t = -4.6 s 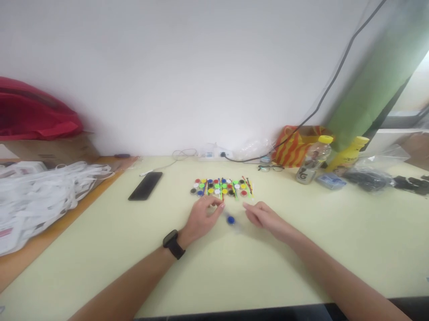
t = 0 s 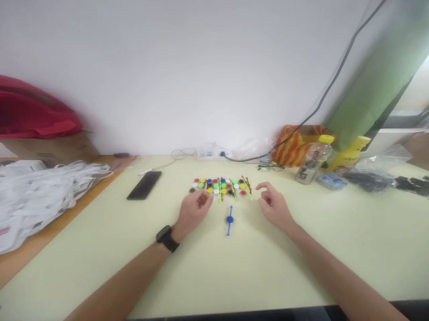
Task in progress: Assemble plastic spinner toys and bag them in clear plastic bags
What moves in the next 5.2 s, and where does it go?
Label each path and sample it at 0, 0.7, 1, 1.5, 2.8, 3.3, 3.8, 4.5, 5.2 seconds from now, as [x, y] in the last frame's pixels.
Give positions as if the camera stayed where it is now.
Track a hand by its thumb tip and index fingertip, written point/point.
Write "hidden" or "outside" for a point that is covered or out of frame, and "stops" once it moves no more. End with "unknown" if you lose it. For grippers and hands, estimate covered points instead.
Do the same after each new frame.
blue plastic spinner: [230, 219] [230, 219] [230, 219] [230, 219] [238, 212] [268, 197] stops
left hand: [212, 197]/[207, 203] [215, 201]/[211, 206] [215, 202]/[211, 207] [216, 203]/[212, 208] [220, 206]/[215, 212] [221, 208]/[216, 214] [222, 208]/[215, 214] [223, 209]/[217, 216] [226, 220]/[226, 215]
right hand: [263, 202]/[258, 193] [260, 203]/[256, 193] [260, 204]/[256, 194] [259, 206]/[255, 195] [239, 213]/[237, 217] [271, 200]/[270, 203] [250, 198]/[247, 197] [241, 184]/[239, 186] [249, 196]/[245, 197]

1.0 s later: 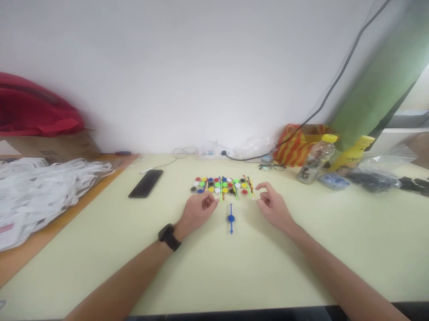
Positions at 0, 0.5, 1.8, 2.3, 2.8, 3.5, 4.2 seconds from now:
blue plastic spinner: [231, 218] [231, 218] [239, 211] [269, 197] stops
left hand: [217, 201]/[212, 206] [217, 202]/[213, 207] [221, 205]/[216, 211] [222, 207]/[217, 213] [223, 207]/[216, 213] [224, 208]/[218, 215] [227, 219]/[227, 214]
right hand: [261, 203]/[257, 193] [261, 205]/[256, 194] [240, 212]/[238, 216] [272, 199]/[271, 203] [251, 197]/[248, 196] [242, 183]/[240, 186] [250, 195]/[246, 196]

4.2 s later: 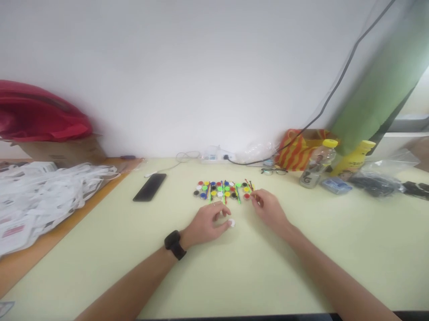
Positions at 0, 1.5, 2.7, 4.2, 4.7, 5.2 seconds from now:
white spinner arrow: [253, 196] [233, 215] [233, 219] stops
left hand: [230, 223]/[230, 218] [231, 218]/[230, 217] [231, 222]/[230, 226] [223, 206]/[224, 210] stops
right hand: [252, 199]/[249, 200] [237, 214]/[236, 220] [234, 220]/[237, 222] [252, 209]/[248, 203] [258, 206]/[250, 203] [257, 207]/[249, 203]

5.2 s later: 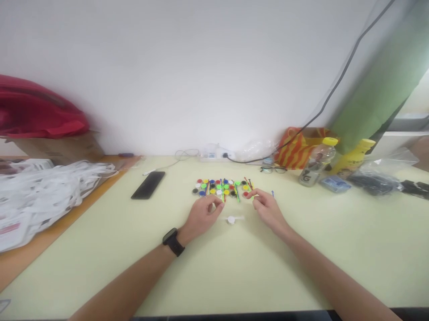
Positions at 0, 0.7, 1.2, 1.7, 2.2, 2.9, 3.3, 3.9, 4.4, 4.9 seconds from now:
white spinner arrow: [231, 219] [231, 219] [231, 219] [231, 219] [231, 219] [231, 219] [231, 219] [231, 219] [244, 226] hidden
right hand: [256, 205]/[248, 201] [247, 202]/[247, 199] [247, 200]/[248, 200] [247, 200]/[248, 201] [246, 201]/[246, 201] [246, 203]/[243, 201] [245, 204]/[242, 203] [237, 216]/[234, 213] [245, 221]/[243, 222] [270, 200]/[267, 200]

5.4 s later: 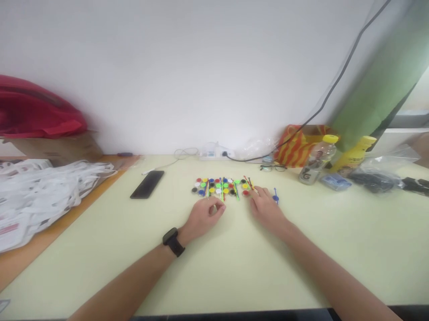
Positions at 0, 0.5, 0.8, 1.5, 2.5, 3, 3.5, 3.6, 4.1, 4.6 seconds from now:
red spinner arrow: [251, 184] [251, 184] [250, 183] [249, 184] [233, 198] [230, 196] [228, 196] [228, 196] [232, 209] [232, 215]
red round spinner base: [246, 193] [246, 193] [246, 193] [246, 193] [247, 194] [247, 195] [232, 220] stops
left hand: [223, 207]/[223, 210] [223, 208]/[224, 211] [223, 208]/[223, 211] [223, 208]/[223, 211] [223, 202]/[226, 199] [219, 199]/[221, 201] [217, 196]/[219, 198] [217, 196]/[219, 199] [226, 209]/[228, 212] [229, 217]/[230, 216]
right hand: [254, 200]/[248, 195] [251, 202]/[249, 196] [251, 202]/[250, 198] [250, 202]/[249, 197] [244, 197]/[244, 195] [251, 200]/[245, 197] [235, 225]/[235, 224] [233, 224]/[236, 222] [237, 210]/[239, 213] [236, 222]/[236, 218]

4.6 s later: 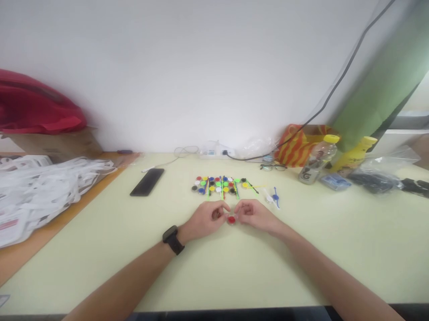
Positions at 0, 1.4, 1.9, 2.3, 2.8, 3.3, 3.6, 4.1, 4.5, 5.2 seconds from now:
left hand: [229, 216]/[230, 215] [221, 198]/[224, 200] [222, 200]/[225, 201] [223, 200]/[225, 202] [223, 200]/[225, 203] stops
right hand: [235, 220]/[236, 216] [242, 199]/[258, 219] [249, 210]/[243, 204] [255, 206]/[247, 201] [253, 207]/[246, 200] [252, 208]/[246, 201] [252, 208]/[246, 199] [251, 208]/[247, 202] [252, 208]/[247, 203] [249, 208]/[245, 201]

